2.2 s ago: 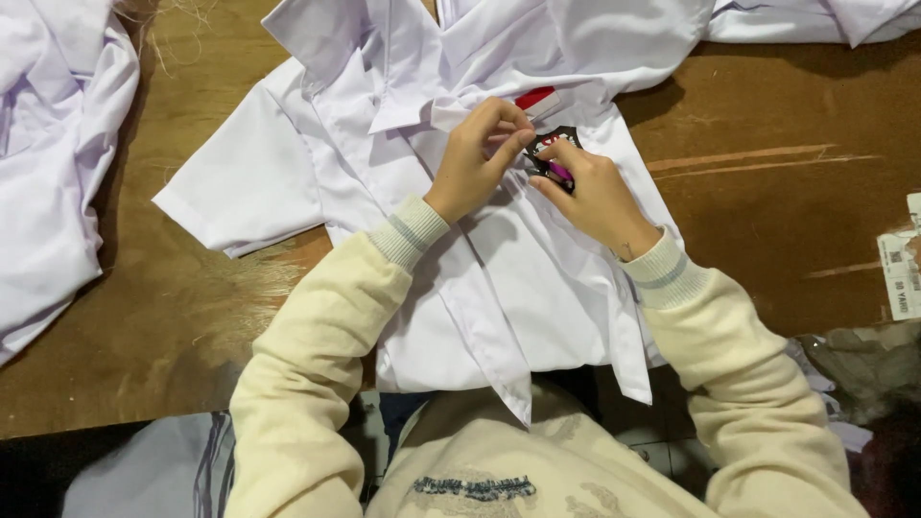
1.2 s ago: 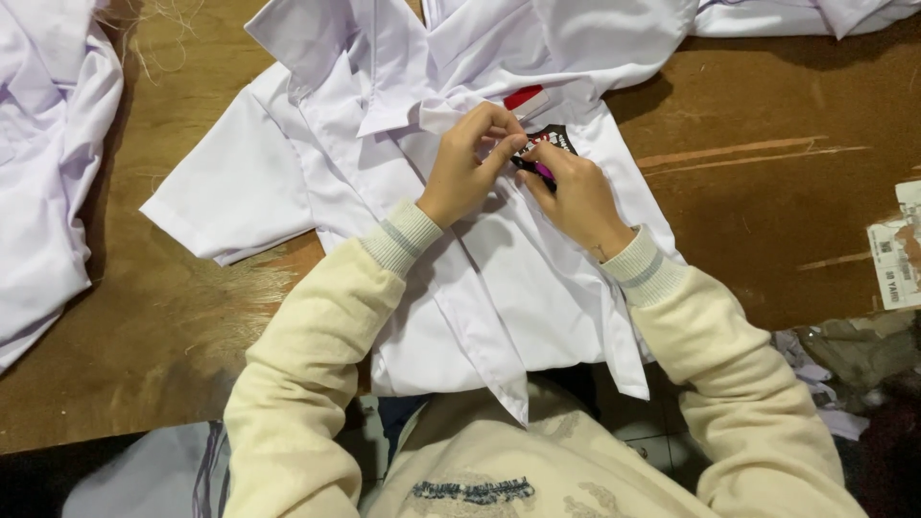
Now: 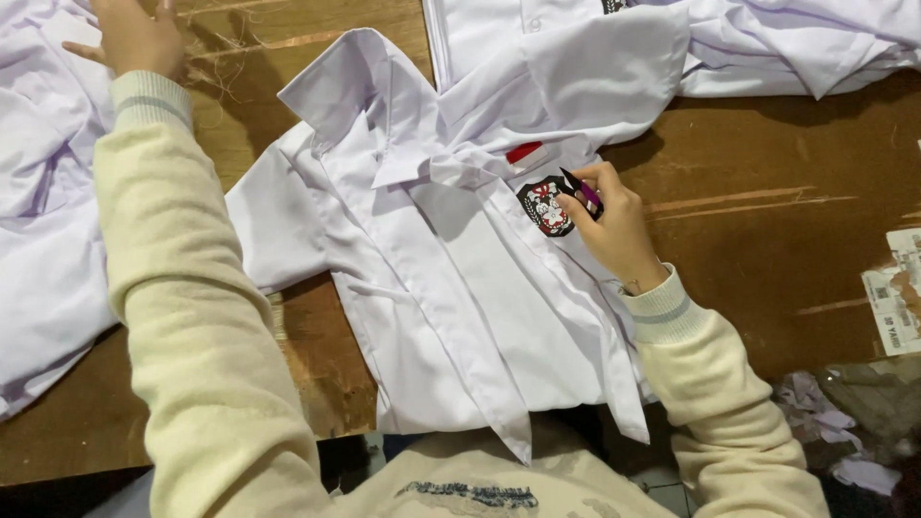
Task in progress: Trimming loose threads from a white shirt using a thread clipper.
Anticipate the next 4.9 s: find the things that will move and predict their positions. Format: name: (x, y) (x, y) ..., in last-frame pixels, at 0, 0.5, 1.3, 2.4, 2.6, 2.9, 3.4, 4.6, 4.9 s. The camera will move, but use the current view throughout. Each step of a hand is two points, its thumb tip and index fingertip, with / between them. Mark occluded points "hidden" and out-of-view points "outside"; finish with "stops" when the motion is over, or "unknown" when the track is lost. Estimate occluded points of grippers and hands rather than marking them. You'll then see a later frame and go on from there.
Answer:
white short-sleeved shirt: (475, 256) (475, 252) (481, 249) (448, 241) stops
purple and black thread clipper: (583, 191) (634, 170) (663, 303) (612, 262) (606, 276) (610, 280) (613, 284) (615, 283) (620, 280)
left hand: (160, 2)/outside (231, 30)/(241, 56) (471, 165)/(457, 159) (475, 214)/(466, 206) (486, 242)/(463, 206) (480, 248)/(456, 211) (461, 238)/(453, 235) (509, 249)/(505, 243) (535, 257)/(530, 249)
right hand: (562, 198)/(576, 180) (603, 168)/(621, 151) (639, 311)/(655, 307) (590, 276)/(598, 251) (585, 293)/(594, 266) (584, 297)/(602, 273) (585, 297)/(608, 279) (588, 292)/(607, 266) (598, 285)/(614, 259)

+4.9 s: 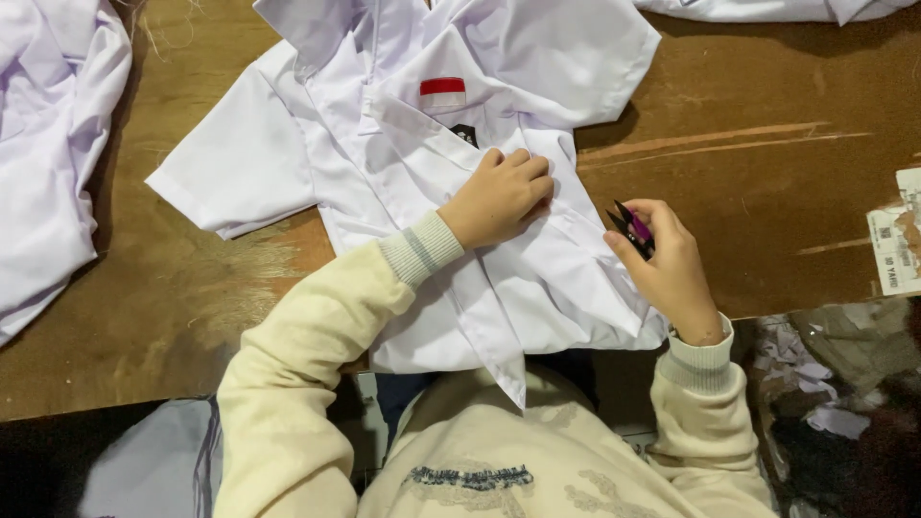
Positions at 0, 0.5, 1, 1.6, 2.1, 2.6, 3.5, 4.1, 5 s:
purple and black thread clipper: (633, 229) (592, 232) (589, 230) (589, 230) (589, 229) (591, 231) (538, 172) (521, 174) (522, 177)
left hand: (544, 207)/(539, 198) (556, 204)/(548, 198) (558, 211)/(552, 205) (555, 208)/(557, 199) (558, 209)/(558, 197) (557, 208)/(557, 196) (501, 119)/(497, 110) (511, 118)/(502, 112) (512, 123)/(506, 118)
right hand: (610, 234)/(627, 208) (578, 241)/(586, 208) (572, 236)/(583, 215) (574, 233)/(581, 217) (575, 231)/(578, 217) (575, 230)/(579, 219) (519, 183)/(527, 166) (505, 181)/(515, 163) (508, 178)/(515, 167)

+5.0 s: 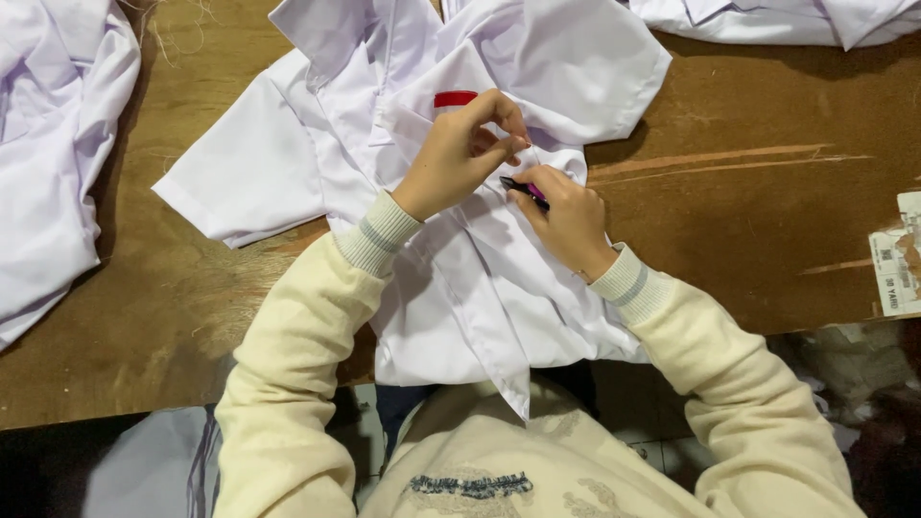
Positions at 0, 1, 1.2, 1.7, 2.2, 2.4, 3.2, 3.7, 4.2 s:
white short-sleeved shirt: (463, 200) (467, 208) (467, 208) (467, 208) (466, 205) (463, 204) (465, 203) (463, 203) (489, 189)
purple and black thread clipper: (527, 191) (580, 160) (578, 156) (606, 140) (645, 243) (647, 260) (676, 201) (680, 202) hidden
left hand: (521, 141)/(515, 136) outside outside outside (493, 198)/(504, 168) (478, 184)/(470, 164) (430, 144)/(415, 151) (431, 146)/(424, 148) (287, 67)/(287, 49)
right hand: (513, 192)/(520, 182) (557, 161)/(570, 146) (557, 159)/(570, 142) (588, 138)/(603, 119) (613, 269)/(627, 251) (629, 282)/(639, 260) (660, 188)/(646, 194) (663, 189)/(656, 193) (861, 176)/(854, 176)

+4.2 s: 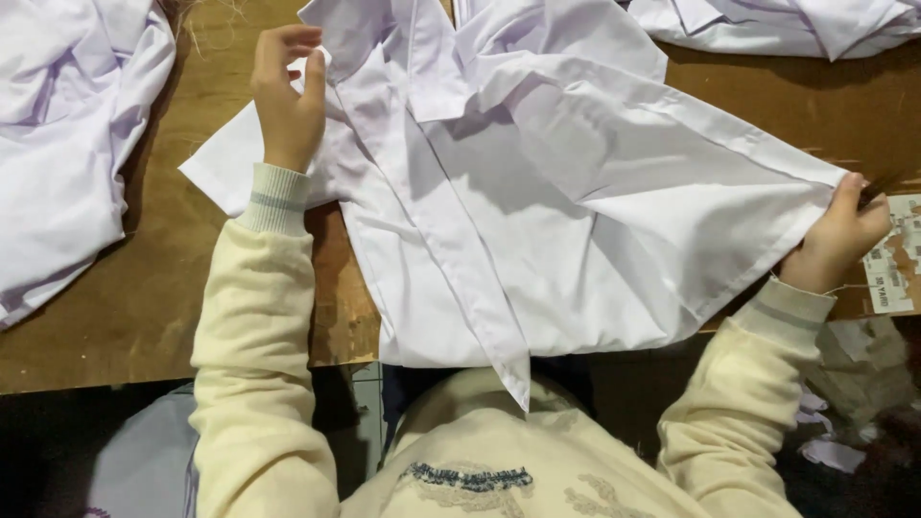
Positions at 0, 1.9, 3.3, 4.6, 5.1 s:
purple and black thread clipper: hidden (818, 202) (559, 55) (608, 37) (614, 36)
left hand: (318, 54)/(319, 37) outside (451, 56)/outside (499, 52)/(492, 55) (484, 44)/(484, 43)
right hand: (854, 176)/(847, 177) (783, 192)/(810, 179) (542, 51)/(556, 53) (589, 33)/(594, 50) (596, 32)/(601, 40)

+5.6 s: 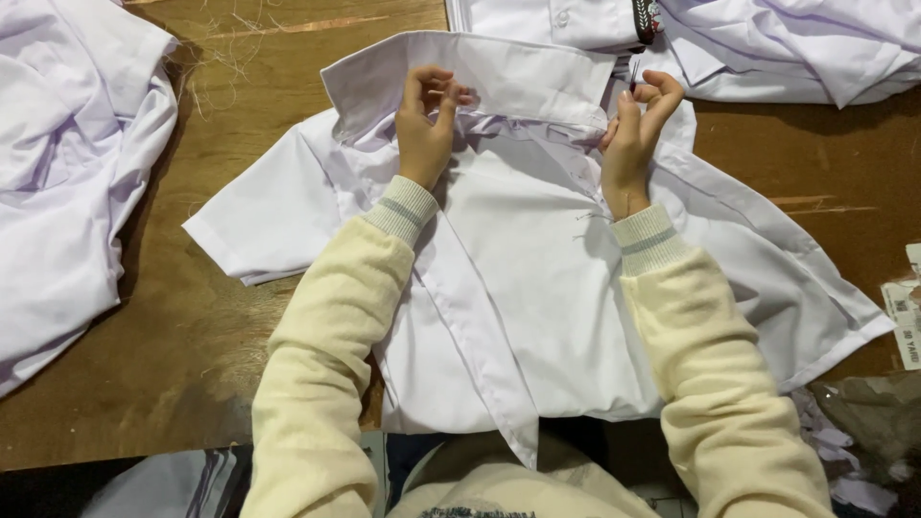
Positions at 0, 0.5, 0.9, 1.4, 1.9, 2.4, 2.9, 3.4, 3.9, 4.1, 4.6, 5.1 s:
purple and black thread clipper: (632, 83) (631, 81) (625, 80) (626, 81) (643, 92) (480, 105) (478, 114) (473, 114) (471, 111) (470, 111) (480, 97) (544, 68)
left hand: (456, 87)/(449, 78) (436, 75)/(427, 70) (436, 73)/(434, 63) (451, 105)/(442, 103) (459, 124)/(450, 122) (457, 113)/(445, 115) (455, 116)/(444, 118) (455, 115)/(445, 118) (456, 117)/(445, 119) (454, 117)/(445, 120) (440, 99)/(429, 100) (268, 16)/(279, 23)
right hand: (628, 96)/(641, 81) (626, 96)/(639, 82) (623, 95)/(635, 83) (622, 96)/(635, 83) (629, 97)/(651, 80) (480, 118)/(482, 91) (487, 120)/(488, 108) (482, 114)/(488, 114) (483, 105)/(486, 116) (484, 102)/(486, 118) (485, 113)/(488, 88) (530, 76)/(534, 52)

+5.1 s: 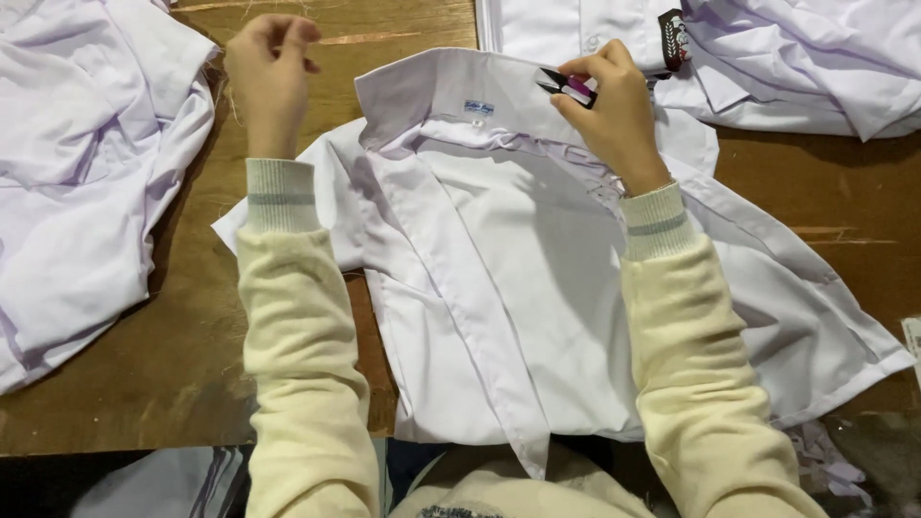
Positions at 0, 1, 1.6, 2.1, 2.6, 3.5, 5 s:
purple and black thread clipper: (568, 88) (563, 92) (542, 115) (543, 116) (547, 118) (621, 83) (662, 52)
left hand: (306, 28)/(316, 34) (523, 150)/(500, 130) (486, 116)/(483, 125) (467, 92)/(464, 96) (239, 70)/(250, 61) (368, 37)/(364, 5) (544, 137)/(537, 121)
right hand: (554, 95)/(560, 73) (548, 107)/(551, 78) (535, 125)/(535, 108) (536, 128)/(534, 110) (539, 129)/(537, 111) (599, 96)/(631, 82) (650, 60)/(659, 52)

